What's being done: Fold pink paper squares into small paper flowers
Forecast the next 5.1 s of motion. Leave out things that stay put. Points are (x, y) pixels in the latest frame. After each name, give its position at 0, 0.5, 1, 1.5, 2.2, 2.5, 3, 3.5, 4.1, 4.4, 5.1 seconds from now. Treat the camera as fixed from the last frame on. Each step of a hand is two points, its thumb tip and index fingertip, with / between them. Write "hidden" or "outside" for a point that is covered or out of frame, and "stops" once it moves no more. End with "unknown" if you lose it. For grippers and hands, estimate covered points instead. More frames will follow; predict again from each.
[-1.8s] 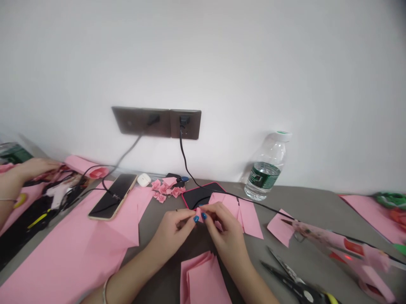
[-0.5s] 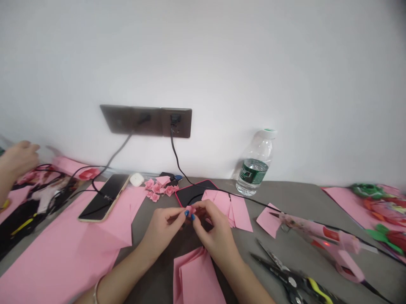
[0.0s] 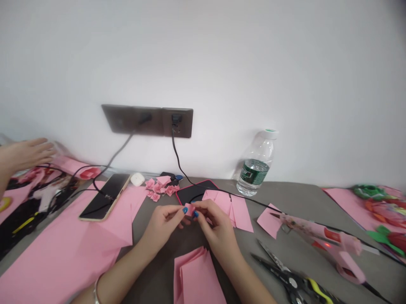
small folded pink paper: (190, 209) (191, 209) (193, 211) (191, 212) (189, 212) (191, 213) (190, 222) (193, 219) (192, 223) (192, 226) (190, 211)
left hand: (188, 208)/(194, 215) (189, 209)/(195, 217) (189, 211)/(195, 215) (196, 216)/(198, 214) (192, 210)/(194, 210) (193, 210)/(193, 213) (195, 216)/(192, 222) (194, 214)/(193, 221) (197, 217)/(193, 226) (196, 217)/(192, 228) (192, 210)/(192, 214)
right hand: (198, 211)/(191, 207) (199, 212)/(192, 207) (201, 213)/(195, 209) (202, 211)/(196, 216) (196, 213)/(189, 215) (195, 213)/(192, 208) (194, 213)/(194, 219) (195, 211)/(196, 220) (196, 211)/(196, 220) (193, 212)/(195, 220) (193, 220)/(197, 218)

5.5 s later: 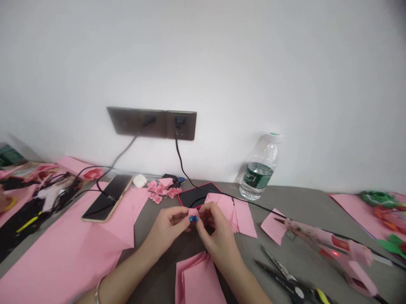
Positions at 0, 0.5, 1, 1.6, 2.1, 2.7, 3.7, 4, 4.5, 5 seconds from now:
left hand: (196, 217)/(197, 219) (192, 215)/(198, 215) (191, 213)/(195, 213) (192, 213)/(192, 213) (190, 217)/(193, 218) (190, 221)/(188, 225) (193, 224)/(201, 219) (190, 221)/(200, 217) (191, 213)/(195, 216) (189, 208)/(190, 208)
right hand: (197, 217)/(199, 216) (195, 219)/(195, 217) (196, 218)/(193, 214) (195, 219)/(191, 215) (196, 220)/(192, 218) (197, 224)/(191, 220) (203, 219)/(198, 215) (201, 218)/(195, 213) (198, 219)/(196, 222) (193, 226)/(191, 224)

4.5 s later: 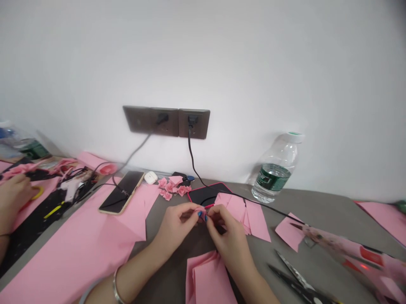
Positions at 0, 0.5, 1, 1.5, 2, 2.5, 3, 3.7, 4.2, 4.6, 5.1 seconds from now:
left hand: (202, 211)/(206, 214) (201, 207)/(201, 206) (203, 209)/(205, 211) (206, 214)/(208, 211) (204, 211)/(204, 200) (203, 208)/(203, 201) (205, 211)/(206, 207) (205, 211)/(206, 205) (203, 210)/(207, 205) (202, 211)/(207, 205) (205, 213)/(208, 211)
right hand: (209, 217)/(207, 221) (204, 224)/(202, 222) (207, 218)/(204, 222) (207, 214)/(210, 220) (208, 218)/(205, 221) (207, 216)/(207, 222) (207, 213)/(210, 220) (205, 214)/(209, 223) (206, 215)/(207, 220) stops

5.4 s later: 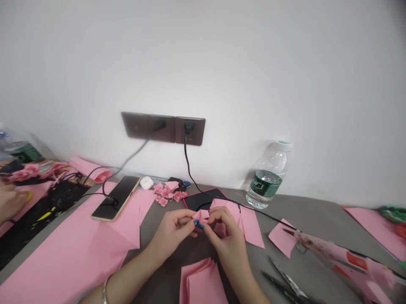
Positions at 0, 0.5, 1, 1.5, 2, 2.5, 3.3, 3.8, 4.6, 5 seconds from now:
left hand: (202, 221)/(204, 220) (203, 224)/(201, 220) (201, 221)/(203, 216) (203, 224)/(201, 217) (206, 227)/(201, 221) (201, 219)/(194, 218) (199, 217)/(198, 219) (199, 217)/(197, 224) (199, 217)/(198, 225) (201, 220)/(197, 229)
right hand: (203, 220)/(210, 227) (206, 219)/(204, 223) (205, 218)/(205, 220) (204, 219)/(207, 223) (204, 218)/(201, 219) (204, 218)/(206, 220) (203, 219)/(204, 227) stops

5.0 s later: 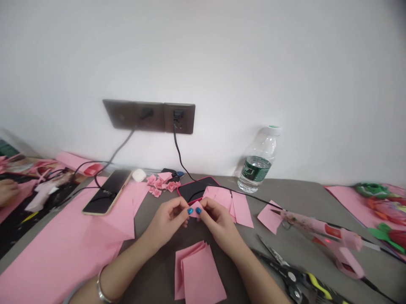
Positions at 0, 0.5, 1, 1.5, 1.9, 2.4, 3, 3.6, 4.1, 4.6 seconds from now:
left hand: (194, 207)/(189, 217) (194, 209)/(188, 222) (194, 211)/(192, 213) (191, 205)/(189, 207) (192, 207)/(185, 202) (197, 211)/(194, 214) (193, 207)/(198, 206) (192, 207)/(198, 202) stops
right hand: (196, 206)/(198, 216) (196, 206)/(198, 216) (195, 207)/(198, 214) (199, 206)/(195, 206) (194, 207)/(195, 209) (198, 205)/(196, 204) (196, 207)/(196, 205) (201, 207)/(194, 203) (205, 207)/(198, 206) (203, 208)/(197, 209)

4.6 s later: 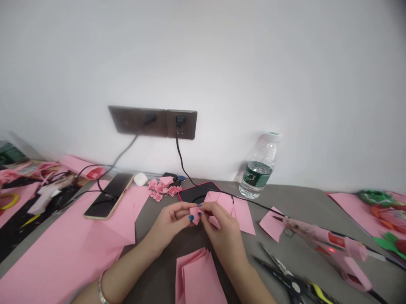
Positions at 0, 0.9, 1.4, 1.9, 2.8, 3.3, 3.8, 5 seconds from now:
small folded pink paper: (195, 215) (192, 213) (194, 218) (194, 220) (195, 224) (190, 212) stops
left hand: (197, 217)/(198, 207) (194, 209)/(189, 208) (197, 213)/(193, 211) (194, 214)/(193, 216) (196, 216)/(191, 223) (194, 209)/(188, 210) (194, 211)/(192, 214) (195, 213)/(196, 212)
right hand: (204, 213)/(199, 214) (202, 210)/(198, 208) (199, 211)/(199, 216) (198, 212)/(197, 215) (198, 212)/(198, 219) (194, 213)/(196, 209) (200, 213)/(200, 218) (195, 220)/(194, 216)

